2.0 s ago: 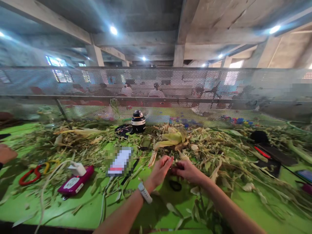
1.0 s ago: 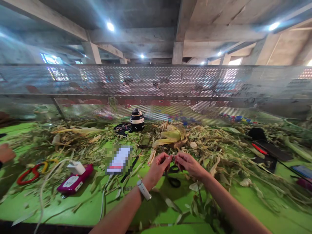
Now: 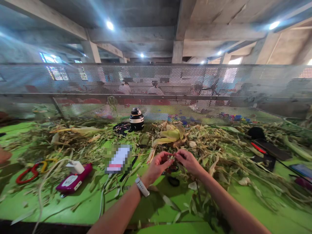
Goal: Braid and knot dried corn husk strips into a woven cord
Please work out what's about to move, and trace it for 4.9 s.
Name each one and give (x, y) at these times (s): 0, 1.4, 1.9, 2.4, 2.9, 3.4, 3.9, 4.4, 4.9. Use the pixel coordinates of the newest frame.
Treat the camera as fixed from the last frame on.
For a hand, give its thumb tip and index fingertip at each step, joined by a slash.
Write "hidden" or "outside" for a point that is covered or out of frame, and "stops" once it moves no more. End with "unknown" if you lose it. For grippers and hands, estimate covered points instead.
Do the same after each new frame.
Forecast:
small braided corn husk cord: (174, 159) (169, 153) (171, 155) (169, 160) (172, 160) (172, 162) (172, 160) stops
left hand: (174, 160)/(173, 158) (168, 153)/(167, 150) (169, 154)/(171, 153) (169, 157)/(166, 163) (175, 162)/(169, 161) (173, 161)/(170, 163) (173, 160)/(170, 158) stops
right hand: (175, 154)/(177, 159) (174, 157)/(174, 158) (172, 158)/(174, 161) (169, 161)/(172, 165) (172, 162)/(173, 164) (173, 164)/(170, 165) (173, 162)/(171, 164) stops

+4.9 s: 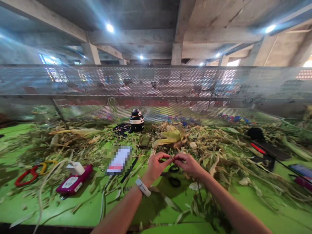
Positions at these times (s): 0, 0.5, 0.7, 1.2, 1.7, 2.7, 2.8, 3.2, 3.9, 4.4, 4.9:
left hand: (174, 159)/(172, 159) (174, 160)/(172, 160) (174, 161)/(171, 161) (174, 162)/(171, 156) (175, 163)/(168, 161) (171, 166)/(169, 166) (172, 166)/(169, 166) (173, 164)/(171, 166) (169, 157)/(170, 153) (174, 159)/(173, 157) (168, 154)/(168, 154)
right hand: (173, 161)/(172, 164) (173, 162)/(171, 164) (173, 162)/(171, 164) (174, 158)/(173, 161) (173, 160)/(173, 162) (173, 163)/(173, 166) (172, 163)/(173, 166) (173, 162)/(173, 166) (175, 154)/(175, 158) (171, 162)/(171, 150) (175, 155)/(171, 157)

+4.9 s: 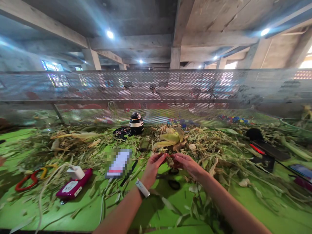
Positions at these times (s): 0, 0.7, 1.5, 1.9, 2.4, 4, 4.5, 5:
tangle of dried husk scraps: (200, 198) (200, 198) (209, 188) (208, 187) (212, 186) hidden hidden hidden
wide pale green corn husk leaf: hidden hidden hidden hidden hidden (175, 138) (183, 135) (181, 137)
left hand: (168, 156)/(168, 156) (158, 151)/(165, 158) (165, 157)/(166, 161) (166, 158)/(166, 162) (166, 157)/(166, 162) (170, 150)/(168, 140) (179, 143)/(181, 140) (175, 136)/(176, 136)
right hand: (174, 158)/(170, 159) (181, 186)/(178, 183) (214, 164)/(210, 162) (215, 169)/(207, 166) (224, 185)/(204, 163) (180, 136)/(176, 136) (185, 136)/(185, 140) (187, 137)/(185, 139)

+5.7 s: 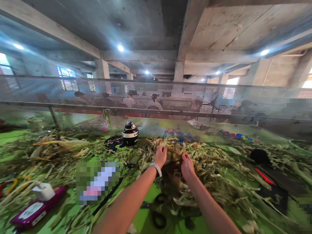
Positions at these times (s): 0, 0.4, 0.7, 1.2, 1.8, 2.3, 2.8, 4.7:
wide pale green corn husk leaf: (175, 153) (176, 153) (177, 153) (175, 150) (185, 145) (179, 169) (164, 176) (148, 171)
left hand: (165, 148)/(167, 151) (171, 152)/(171, 148) (171, 152)/(172, 149) (170, 152)/(171, 150) (169, 153)/(170, 150) (180, 183)/(182, 174) (175, 201)/(169, 193) (153, 173)/(151, 177)
right hand: (182, 154)/(182, 156) (181, 152)/(180, 155) (178, 154)/(179, 157) (172, 158)/(174, 160) (186, 146)/(187, 147) (185, 165)/(182, 164) (175, 173)/(176, 177) unknown

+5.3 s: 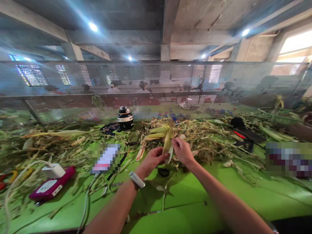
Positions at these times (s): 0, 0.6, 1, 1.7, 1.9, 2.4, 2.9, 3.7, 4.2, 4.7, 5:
wide pale green corn husk leaf: (168, 145) (168, 151) (168, 152) (168, 154) (167, 154) (167, 153) (166, 153) (163, 148) (144, 138) (162, 149) (164, 151)
left hand: (171, 155)/(169, 154) (170, 154)/(168, 155) (170, 154)/(168, 157) (170, 159)/(168, 161) (168, 158)/(168, 160) (165, 156)/(166, 160) (166, 156)/(166, 160) (159, 151)/(160, 155) (147, 141)/(146, 144) (165, 151)/(161, 155) (167, 154)/(161, 157)
right hand: (172, 140)/(176, 148) (167, 146)/(172, 149) (167, 153)/(169, 154) (170, 157)/(172, 158) (170, 156)/(171, 158) (170, 155)/(170, 157) (169, 154)/(170, 158) (170, 149)/(168, 150) (190, 134)/(193, 137) (171, 149)/(169, 149) (164, 152)/(167, 153)

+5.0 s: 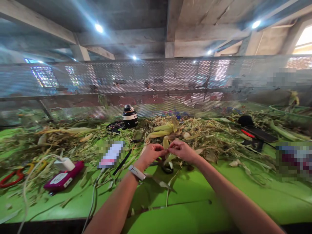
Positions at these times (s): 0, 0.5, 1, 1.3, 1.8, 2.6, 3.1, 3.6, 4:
wide pale green corn husk leaf: (167, 149) (168, 150) (168, 150) (167, 149) (165, 154) (166, 149) (169, 141) (143, 137) (164, 144)
left hand: (170, 151)/(165, 154) (171, 153)/(166, 156) (168, 155)/(166, 157) (167, 154)/(164, 157) (165, 153)/(165, 157) (169, 150)/(165, 151) (170, 148)/(169, 149) (148, 138)/(147, 141) (169, 147)/(165, 151)
right hand: (167, 149)/(171, 151) (169, 153)/(172, 155) (171, 155)/(173, 158) (171, 155)/(171, 156) (167, 159)/(166, 160) (173, 155)/(175, 158) (166, 151)/(170, 152) (175, 141)/(175, 136) (171, 145)/(171, 137)

